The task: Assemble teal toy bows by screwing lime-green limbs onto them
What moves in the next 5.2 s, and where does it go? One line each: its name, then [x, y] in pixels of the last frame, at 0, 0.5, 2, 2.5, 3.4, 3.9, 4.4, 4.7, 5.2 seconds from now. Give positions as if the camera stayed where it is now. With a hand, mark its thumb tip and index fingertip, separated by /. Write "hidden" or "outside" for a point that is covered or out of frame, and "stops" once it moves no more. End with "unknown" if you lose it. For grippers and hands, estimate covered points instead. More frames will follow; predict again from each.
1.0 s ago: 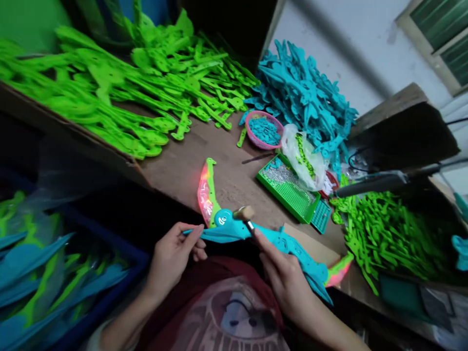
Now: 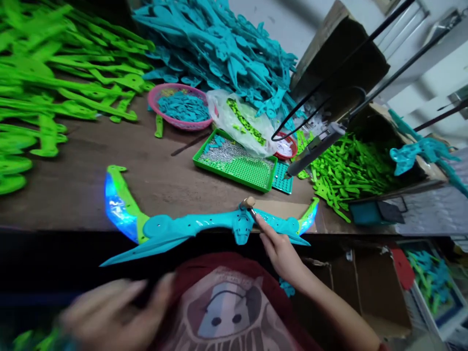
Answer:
teal toy bow with lime-green limbs: [242, 221] [241, 216] [349, 197] [324, 203] [254, 220] [253, 216] [257, 227] [265, 219] [265, 219]
small hammer with black handle: [254, 214] [283, 224] [328, 144] [316, 158] stops
left hand: [188, 269]/[189, 258] [252, 229]/[258, 217] unknown
right hand: [262, 235]/[255, 215] [292, 250]/[287, 226] [329, 153]/[327, 149] unknown

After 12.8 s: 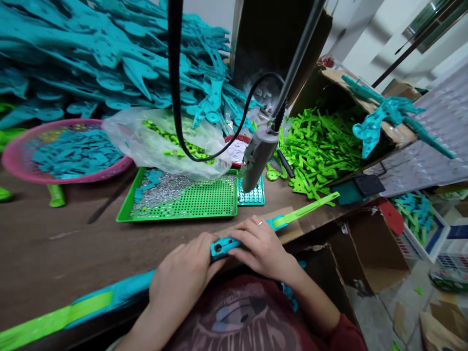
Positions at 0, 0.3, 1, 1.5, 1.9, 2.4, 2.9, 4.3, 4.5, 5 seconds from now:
teal toy bow with lime-green limbs: [219, 249] [219, 248] [220, 249] [218, 248] [216, 255] [210, 247] [209, 268] [210, 256] [209, 261] [212, 266]
left hand: [223, 248]/[211, 252] [221, 249]/[212, 250] [224, 255]/[225, 242] [216, 255]/[221, 246] [211, 268]/[221, 258] [208, 255]/[216, 244] [203, 260]/[206, 261] [203, 267]/[203, 254] [200, 270]/[203, 257] [209, 276]/[211, 258]
right hand: [227, 254]/[226, 238] [229, 252]/[226, 239] [231, 254]/[226, 241] [221, 262]/[218, 240] [216, 273]/[222, 250] [220, 254]/[223, 242] [214, 269]/[219, 260] [217, 274]/[215, 244] [209, 273]/[208, 256] [223, 271]/[222, 255]

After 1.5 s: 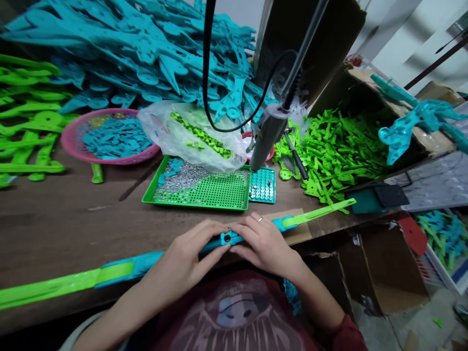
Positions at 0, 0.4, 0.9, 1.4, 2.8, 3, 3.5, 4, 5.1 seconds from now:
teal toy bow with lime-green limbs: [227, 238] [225, 245] [221, 236] [217, 256] [220, 245] [218, 249] [221, 255] [209, 268] [206, 283]
small hammer with black handle: [295, 154] [295, 154] [295, 154] [295, 154] [295, 154] [295, 154] [295, 154] [295, 154] [289, 146]
left hand: [226, 244]/[230, 237] [220, 256]/[230, 248] [218, 243]/[226, 234] [213, 248]/[216, 249] [213, 254]/[214, 242] [210, 257]/[213, 245] [217, 264]/[221, 246] [200, 251]/[201, 252] [212, 285]/[219, 289]
right hand: [229, 252]/[228, 231] [224, 262]/[231, 241] [229, 245]/[232, 233] [222, 258]/[227, 250] [225, 263]/[226, 234] [218, 261]/[218, 244] [231, 261]/[230, 245] [231, 264]/[227, 247] [289, 157]/[291, 152]

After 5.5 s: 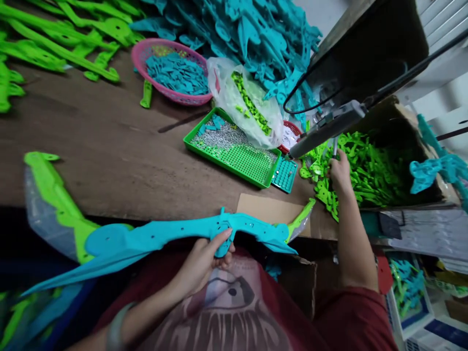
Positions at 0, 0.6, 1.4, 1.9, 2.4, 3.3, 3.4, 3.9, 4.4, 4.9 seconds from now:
teal toy bow with lime-green limbs: [222, 229] [224, 235] [232, 253] [227, 243] [228, 239] [209, 222] [210, 226] [208, 217] [223, 225] [212, 217]
small hammer with black handle: [299, 172] [252, 227] [334, 200] [330, 160] [311, 143] [317, 169] stops
left hand: [234, 231]/[232, 247] [234, 235]/[235, 257] [238, 259]/[240, 245] [240, 253]/[238, 255] [231, 244]/[231, 228] [208, 229]/[208, 210] [206, 229]/[205, 213] [204, 199]/[197, 201] [209, 207]/[215, 203] [206, 202]/[214, 194]

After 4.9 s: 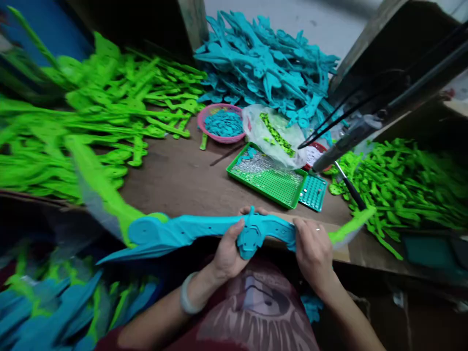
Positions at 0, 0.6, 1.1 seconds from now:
left hand: [246, 219]/[252, 213] [249, 220]/[240, 211] [247, 219]/[238, 211]
right hand: [304, 232]/[294, 224] [295, 236]/[286, 230] [286, 240]/[281, 230]

